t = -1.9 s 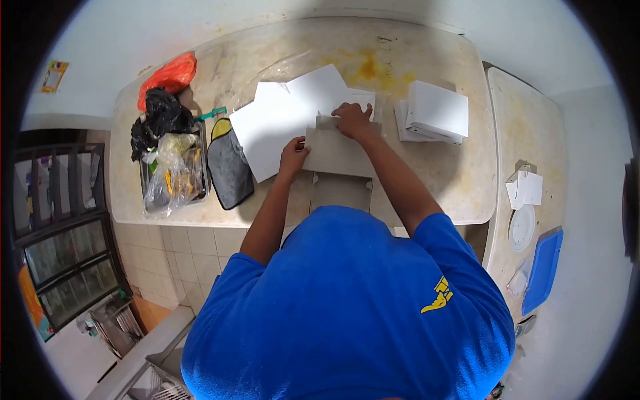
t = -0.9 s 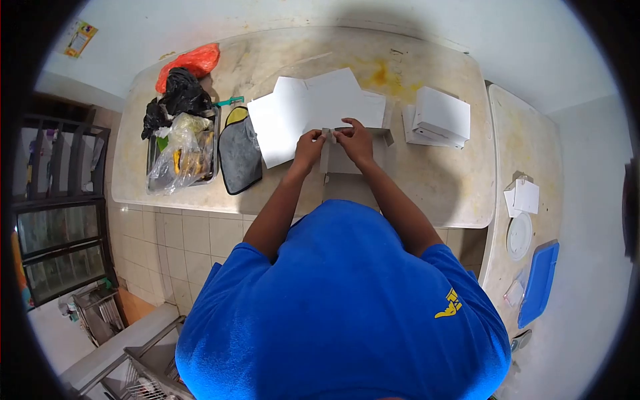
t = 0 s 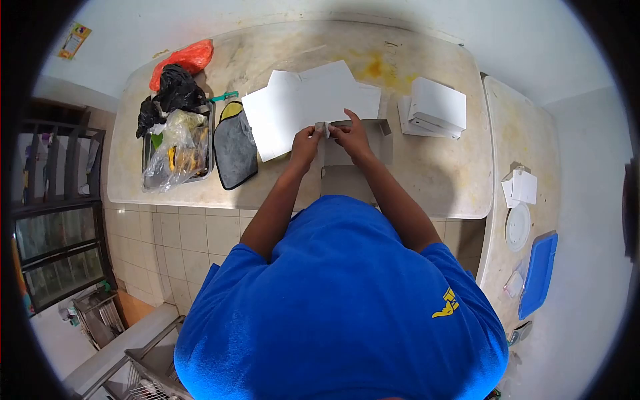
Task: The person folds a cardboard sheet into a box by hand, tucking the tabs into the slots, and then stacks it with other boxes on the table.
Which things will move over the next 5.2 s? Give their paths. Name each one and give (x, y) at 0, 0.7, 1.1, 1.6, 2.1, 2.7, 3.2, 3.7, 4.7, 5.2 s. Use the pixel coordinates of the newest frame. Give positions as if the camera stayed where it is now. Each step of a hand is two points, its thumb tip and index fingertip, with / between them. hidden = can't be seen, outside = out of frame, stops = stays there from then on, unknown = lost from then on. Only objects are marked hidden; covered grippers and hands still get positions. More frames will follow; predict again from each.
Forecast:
white folding cardboard box with grey inside: (355, 152) (355, 155) (355, 160) (357, 162) (353, 163) (356, 167) (350, 167) (342, 163) (337, 163) (338, 157)
left hand: (321, 130)/(323, 134) (323, 133)/(320, 131) (326, 137)/(322, 129) (325, 142)/(323, 130) (324, 141)/(321, 134) (326, 141)/(320, 145) (320, 139)/(314, 143) (311, 131)/(305, 135) (355, 141)/(353, 145) (360, 135)/(357, 138)
right hand: (329, 128)/(343, 111) (329, 132)/(338, 117) (327, 136)/(337, 117) (330, 140)/(341, 118) (329, 143)/(342, 120) (331, 144)/(341, 123) (366, 154)/(375, 133) (377, 146)/(377, 147) (370, 145)/(371, 144) (370, 139)/(368, 140)

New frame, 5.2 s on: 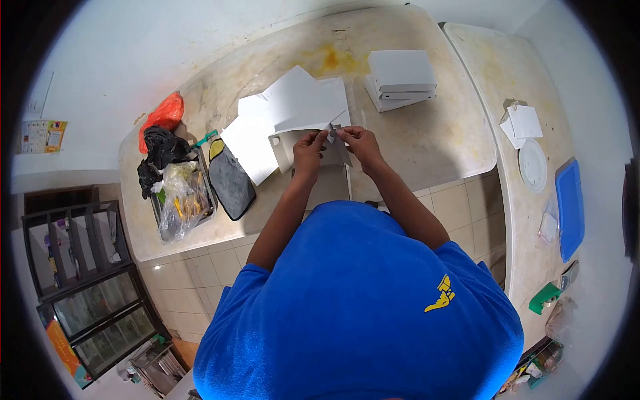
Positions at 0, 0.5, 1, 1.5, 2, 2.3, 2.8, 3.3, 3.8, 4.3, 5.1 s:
white folding cardboard box with grey inside: (314, 160) (314, 147) (305, 146) (306, 144) (305, 146) (302, 137) (307, 108) (299, 117) (300, 130) (311, 133) (342, 141)
left hand: (326, 131)/(326, 135) (328, 122)/(327, 126) (323, 119)/(324, 120) (328, 120)/(327, 120) (326, 117)/(323, 118) (328, 108)/(321, 107) (318, 94)/(314, 90) (328, 135)/(331, 133) (345, 138)/(339, 129) (266, 128)/(260, 124) (312, 151)/(307, 155)
right hand: (338, 132)/(338, 133) (337, 122)/(338, 123) (330, 121)/(331, 123) (334, 120)/(333, 118) (338, 130)/(327, 121) (333, 120)/(328, 114) (330, 108)/(343, 99) (338, 138)/(346, 114) (345, 147)/(356, 130) (333, 155)/(342, 133) (371, 151)/(376, 144)

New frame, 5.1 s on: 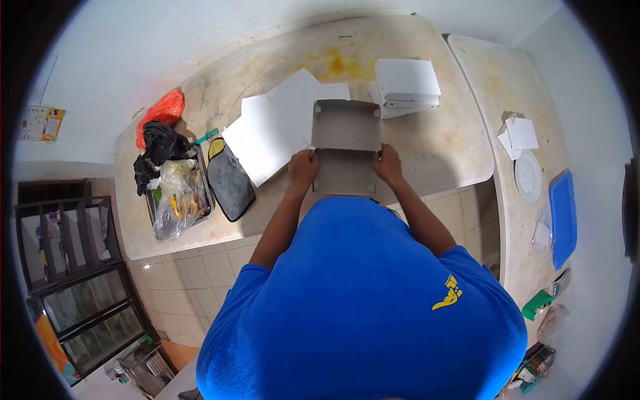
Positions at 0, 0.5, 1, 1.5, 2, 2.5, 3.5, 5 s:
white folding cardboard box with grey inside: (346, 146) (392, 165) (404, 173) (403, 184) (403, 185) (402, 189) (401, 165) (434, 52)
left hand: (316, 154)/(311, 159) (371, 169)/(360, 167) (373, 168)/(376, 161) (364, 176)/(374, 167) (378, 184)/(367, 192) (384, 197)/(374, 203) (382, 175)/(373, 168) (365, 145)/(363, 146)
right hand: (374, 158)/(379, 151) (420, 161)/(427, 150) (436, 175)/(429, 160) (432, 178)/(424, 171) (421, 187)/(427, 171) (421, 199)/(424, 207) (421, 183)/(423, 182) (466, 71)/(454, 72)

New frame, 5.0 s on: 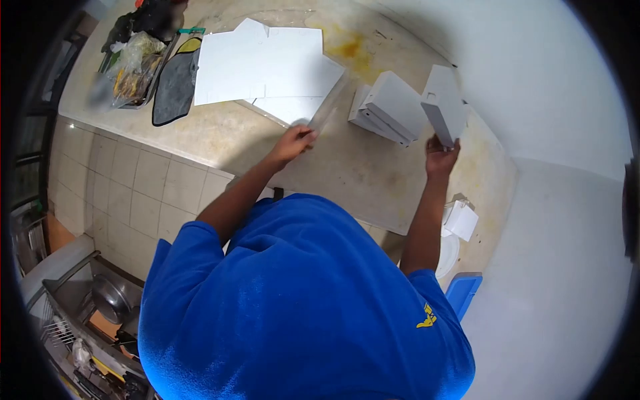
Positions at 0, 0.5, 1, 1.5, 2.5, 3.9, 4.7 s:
white folding cardboard box with grey inside: (444, 105) (413, 109) (405, 113) (406, 107) (400, 121) (382, 118) (342, 163)
stack of white cardboard boxes: (385, 112) (385, 112) (379, 106) (386, 100) (397, 95) (273, 132) (253, 125)
closed white cardboard box: (396, 103) (396, 103) (386, 89) (395, 79) (406, 82) (251, 129) (201, 69)
left hand: (315, 132)/(313, 131) (390, 97)/(382, 82) (382, 93)/(375, 90) (391, 86)/(392, 86) (387, 94)/(382, 69) (237, 128)/(251, 131) (219, 128)/(225, 123)
right hand: (458, 140)/(447, 132) (447, 130)/(434, 127) (444, 121)/(417, 117) (447, 118)/(420, 118) (452, 127)/(433, 112) (351, 130)/(375, 117) (341, 174)/(358, 154)

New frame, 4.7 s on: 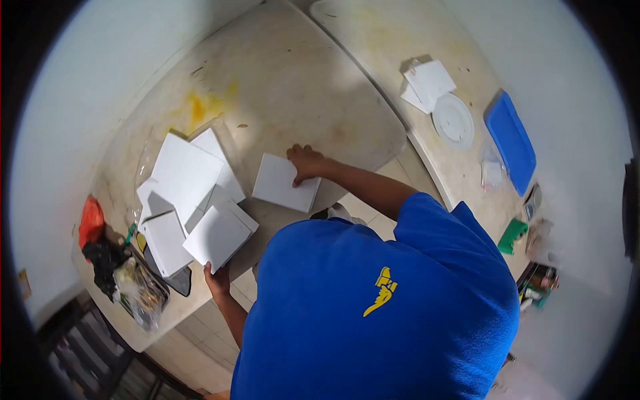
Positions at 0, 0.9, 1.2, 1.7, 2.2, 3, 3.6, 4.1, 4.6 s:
white folding cardboard box with grey inside: (287, 182) (411, 58) (439, 70) (432, 81) stops
stack of white cardboard boxes: (221, 232) (223, 231) (226, 233) (254, 202) (252, 213) (171, 235) (179, 250) (202, 289) (181, 325)
closed white cardboard box: (167, 243) (167, 243) (167, 243) (167, 243) (167, 243) (163, 245) (148, 300) (196, 285) (194, 323)
left hand: (207, 263)/(209, 251) (210, 262)/(212, 251) (214, 264)/(216, 253) (234, 231)/(243, 214) (237, 239)/(236, 226) (166, 269)/(165, 260) (156, 315)/(141, 325) (175, 313)/(165, 303) (167, 335)/(167, 317)
right hand: (297, 187)/(290, 157) (422, 74)/(418, 74) (444, 75)/(441, 83) (316, 142)/(316, 122) (270, 209)/(267, 180) (184, 247)/(184, 234) (190, 267)/(196, 234) (212, 291)/(206, 257) (178, 326)/(168, 296)

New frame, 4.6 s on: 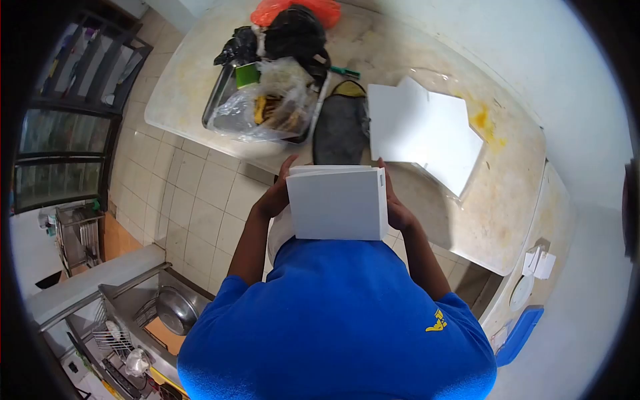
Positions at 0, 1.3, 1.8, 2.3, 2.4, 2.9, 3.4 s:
stack of white cardboard boxes: (336, 190) (176, 98) (188, 96) (196, 121) (192, 121) (164, 111) (175, 73)
closed white cardboard box: (336, 204) (172, 107) (186, 102) (195, 116) (191, 116) (153, 108) (169, 66)
left hand: (288, 170)/(298, 158) (147, 97)/(170, 87) (158, 84)/(186, 80) (168, 122)/(193, 125) (166, 124)/(189, 122) (141, 124)/(155, 116) (156, 79)/(167, 82)
right hand: (378, 199)/(376, 163) (198, 87)/(217, 65) (204, 89)/(230, 70) (202, 91)/(225, 84) (197, 91)/(220, 83) (206, 74)/(210, 70) (266, 146)/(263, 142)

